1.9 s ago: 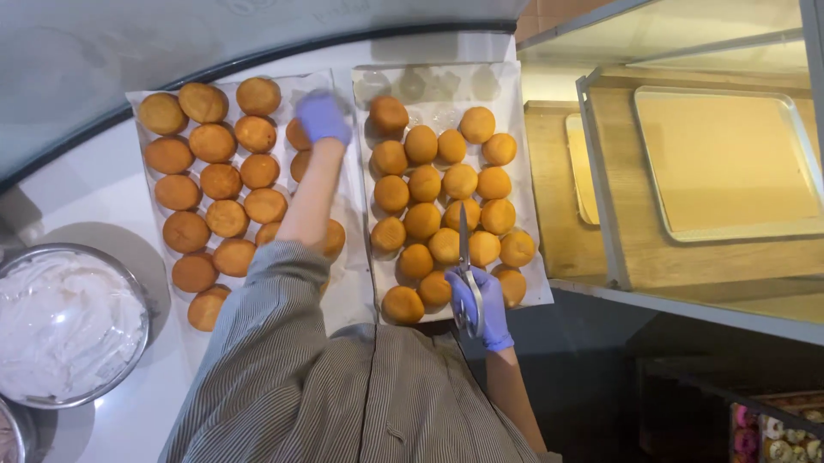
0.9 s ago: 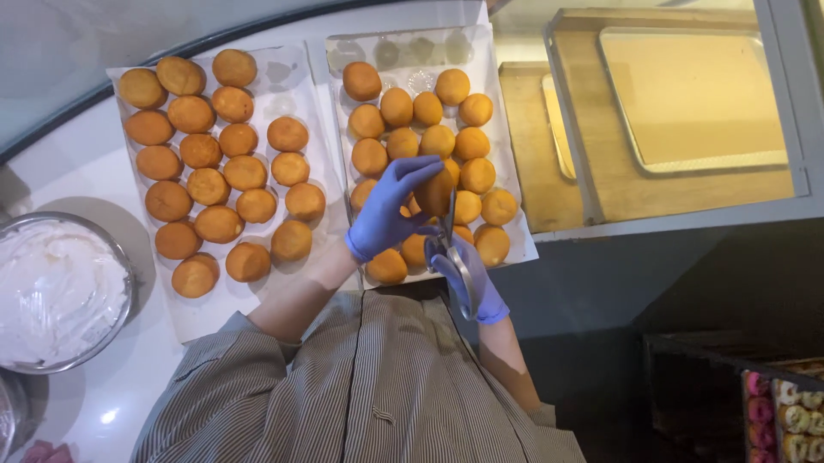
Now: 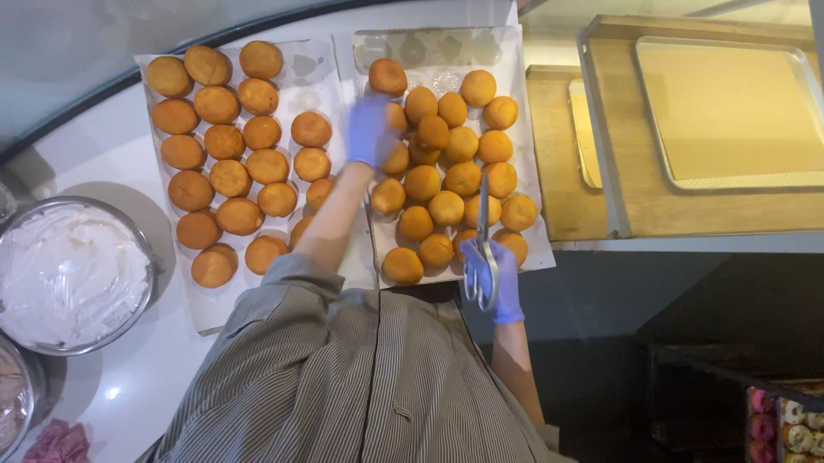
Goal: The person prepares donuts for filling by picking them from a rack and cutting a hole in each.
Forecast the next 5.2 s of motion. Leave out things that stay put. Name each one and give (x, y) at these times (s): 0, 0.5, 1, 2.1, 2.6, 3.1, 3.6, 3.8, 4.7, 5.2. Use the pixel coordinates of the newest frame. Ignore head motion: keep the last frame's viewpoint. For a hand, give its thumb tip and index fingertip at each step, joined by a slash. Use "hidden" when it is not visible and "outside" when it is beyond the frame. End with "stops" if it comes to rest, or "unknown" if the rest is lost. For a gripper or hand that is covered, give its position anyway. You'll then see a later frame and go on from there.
metal scissors: (483, 240) (460, 250) (462, 254) (468, 257) (454, 256) (453, 259) (453, 249) (456, 240) (456, 251) (461, 253)
round golden donut: (310, 129) (360, 119) (456, 202) (452, 162) stops
round golden donut: (312, 163) (312, 163) (312, 163) (318, 164) (395, 137) (434, 168) (441, 194) (430, 181) (413, 152) (413, 152)
round golden donut: (321, 194) (321, 194) (321, 194) (321, 194) (321, 194) (321, 194) (321, 194) (321, 194) (377, 159) (452, 176)
left hand: (387, 132)/(380, 115) (372, 140)/(345, 104) (440, 224)/(452, 176) (330, 166)/(304, 152) (398, 162)/(382, 115) (428, 194)/(431, 134) (435, 210)/(435, 154) (419, 190)/(425, 140) (382, 183)/(364, 141) (441, 198)/(446, 146)
right hand: (466, 244)/(463, 252) (452, 254)/(438, 246) (450, 266)/(436, 253) (454, 260)/(452, 262) (439, 273)/(434, 252) (436, 274)/(434, 251) (428, 259)/(441, 245) (432, 245)/(443, 250) (439, 264)/(437, 255) (448, 264)/(440, 252)

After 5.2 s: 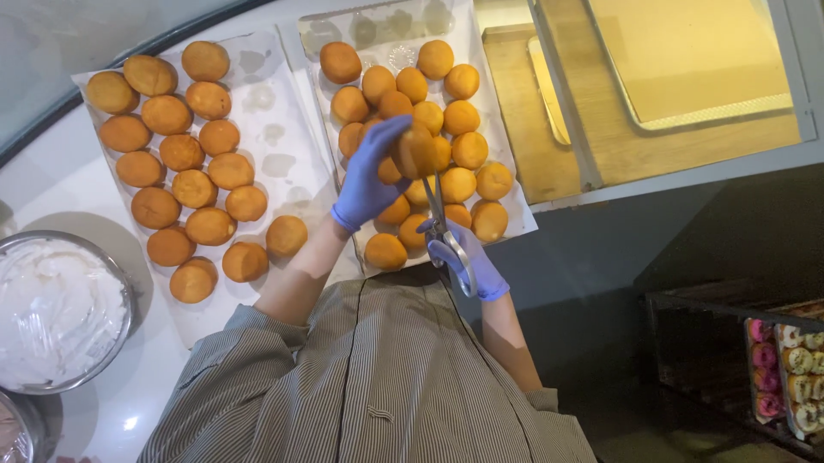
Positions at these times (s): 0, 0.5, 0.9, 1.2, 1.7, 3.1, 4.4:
metal scissors: (440, 230) (439, 223) (458, 221) (465, 230) (437, 240) (490, 190) (488, 197)
round golden donut: (416, 152) (421, 173) (410, 175) (419, 173) stops
round golden donut: (286, 235) (286, 235) (286, 235) (293, 226) (353, 137) (462, 85) (462, 88)
round golden donut: (205, 62) (205, 62) (205, 62) (205, 62) (205, 62) (205, 62) (233, 30)
left hand: (411, 177)/(406, 122) (408, 190)/(411, 132) (385, 191)/(395, 146) (297, 239)/(300, 214) (386, 178)/(355, 115) (468, 112)/(481, 94) (256, 55)/(226, 33)
right hand: (427, 243)/(420, 232) (427, 227)/(426, 236) (441, 225)/(447, 238) (453, 235)/(452, 246) (423, 257)/(414, 238) (475, 193)/(475, 203) (474, 201)/(468, 206)

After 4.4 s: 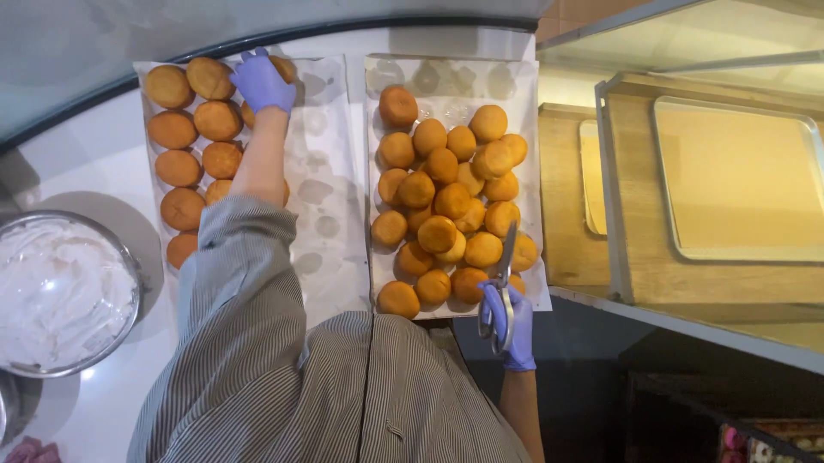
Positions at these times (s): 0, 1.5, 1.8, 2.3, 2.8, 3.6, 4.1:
metal scissors: (502, 284) (475, 301) (485, 299) (479, 294) (462, 335) (469, 332) (528, 309)
round golden donut: (274, 73) (463, 130) (445, 104) (455, 119) stops
round golden donut: (250, 114) (250, 114) (250, 114) (273, 105) (433, 233) (465, 304) (489, 212)
left hand: (291, 79)/(264, 51) (436, 129)/(453, 88) (429, 112)/(427, 88) (287, 119)/(261, 87) (434, 252)/(417, 191) (450, 304)/(454, 260) (476, 217)/(480, 194)
right hand: (488, 286)/(480, 287) (458, 302)/(457, 314) (469, 305)/(466, 313) (462, 302)/(459, 303) (448, 353)/(438, 320) (452, 339)/(451, 335) (507, 312)/(507, 316)

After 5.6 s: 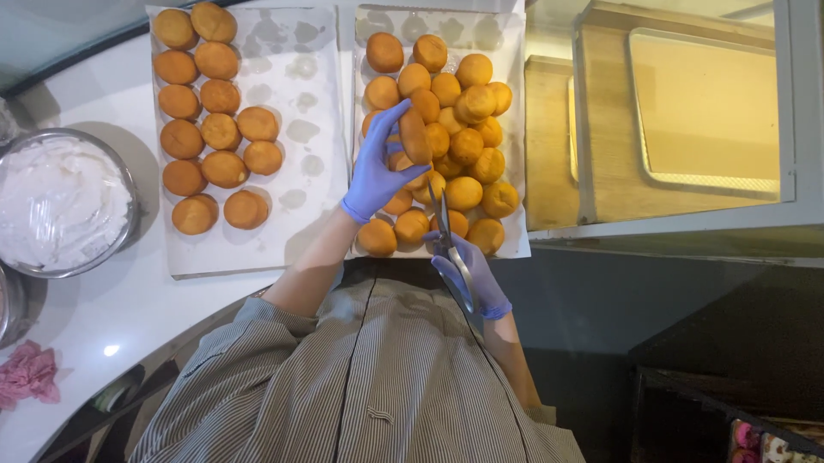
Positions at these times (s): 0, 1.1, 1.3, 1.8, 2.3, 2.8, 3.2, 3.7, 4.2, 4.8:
metal scissors: (448, 247) (473, 218) (476, 224) (451, 234) (436, 228) (436, 226) (454, 212) (462, 222) (430, 234) (427, 230)
round golden donut: (415, 136) (457, 89) (459, 96) (450, 91) stops
round golden donut: (257, 123) (257, 123) (257, 123) (274, 122) (411, 127) (426, 174) (409, 71) (401, 65) stops
round golden donut: (263, 157) (263, 157) (263, 157) (263, 157) (263, 157) (263, 157) (263, 157) (265, 145) (386, 125) (422, 182)
left hand: (427, 169)/(406, 103) (444, 107)/(459, 67) (448, 116)/(452, 90) (290, 128)/(270, 103) (415, 161)/(402, 101) (416, 189)/(416, 129) (402, 95)/(399, 47) (279, 156)/(272, 140) (395, 158)/(377, 100) (418, 207)/(416, 154)
right hand: (431, 258)/(424, 238) (454, 217)/(457, 230) (457, 228)/(460, 239) (439, 240)/(433, 235) (423, 244)/(412, 226) (421, 226)/(417, 228) (439, 215)/(436, 227) (447, 225)/(442, 229) (415, 251)/(408, 229) (412, 239)/(409, 238)

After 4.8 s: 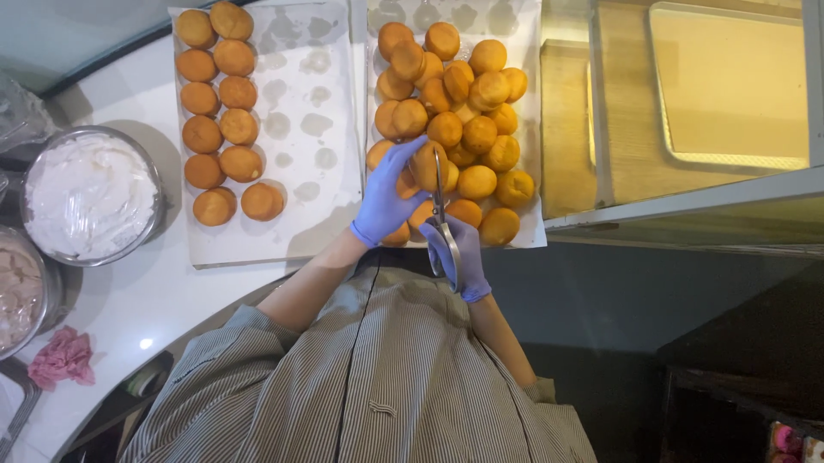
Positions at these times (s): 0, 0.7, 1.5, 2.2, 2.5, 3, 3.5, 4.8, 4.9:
metal scissors: (439, 219) (451, 227) (420, 240) (444, 220) (457, 215) (488, 219) (479, 209) (460, 229) (456, 226)
round golden donut: (429, 166) (382, 198) (382, 187) stops
round golden donut: (263, 201) (263, 201) (334, 159) (427, 161) (445, 155) (488, 28) (472, 41) stops
round golden donut: (230, 21) (230, 21) (230, 21) (230, 21) (230, 21) (230, 21) (246, 4) (473, 155) (471, 156)
left hand: (429, 195)/(424, 141) (386, 213)/(377, 185) (353, 188)/(326, 143) (433, 196)/(425, 141) (433, 166)/(448, 113) (476, 56)/(477, 25) (248, 44)/(229, 10) (447, 197)/(460, 143) (447, 198)/(455, 143)
right hand: (424, 227)/(421, 227) (435, 233)/(436, 246) (408, 254)/(401, 244) (429, 231)/(425, 229) (441, 219)/(442, 231) (470, 219)/(468, 226) (464, 216)/(461, 214) (440, 241)/(437, 223) (436, 236)/(436, 228)

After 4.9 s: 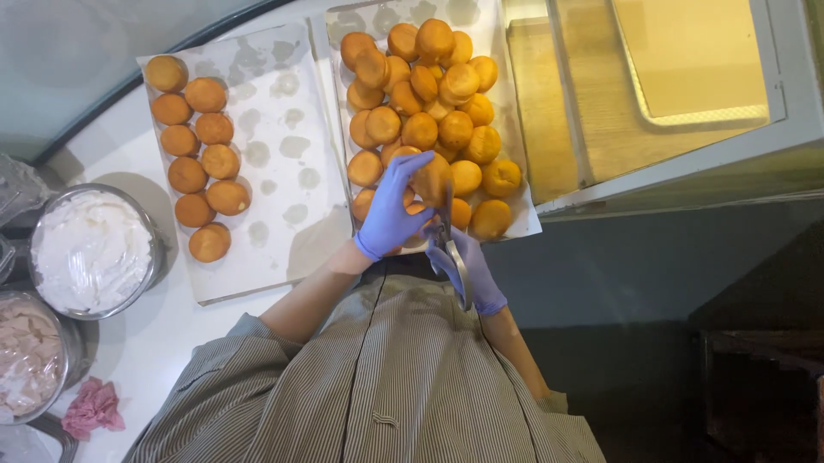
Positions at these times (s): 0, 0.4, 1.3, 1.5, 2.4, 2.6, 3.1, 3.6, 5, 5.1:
metal scissors: (445, 237) (437, 233) (462, 227) (473, 229) (438, 213) (438, 211) (451, 231) (456, 234) (420, 249) (423, 248)
round golden donut: (433, 179) (424, 185) (418, 61) (399, 58) stops
round golden donut: (205, 94) (205, 94) (205, 94) (205, 94) (314, 77) (375, 80) (428, 177) (404, 183) (394, 171) hidden
round golden donut: (228, 197) (228, 197) (228, 197) (228, 197) (228, 197) (228, 197) (228, 197) (228, 197) (344, 159) (349, 158)
left hand: (431, 211)/(429, 157) (420, 204)/(411, 142) (427, 88)/(421, 50) (395, 73)/(390, 49) (343, 107)/(312, 73) (400, 122)/(370, 65) (438, 210)/(434, 154) (398, 201)/(400, 150) (388, 185)/(349, 133) (396, 186)/(358, 129)
right hand: (426, 250)/(426, 241) (421, 239)/(419, 236) (451, 231)/(445, 242) (458, 235)/(455, 247) (426, 221)/(418, 213) (425, 225)/(415, 208) (434, 240)/(428, 229) (441, 240)/(444, 253) (409, 267)/(399, 248) (409, 268)/(400, 245)

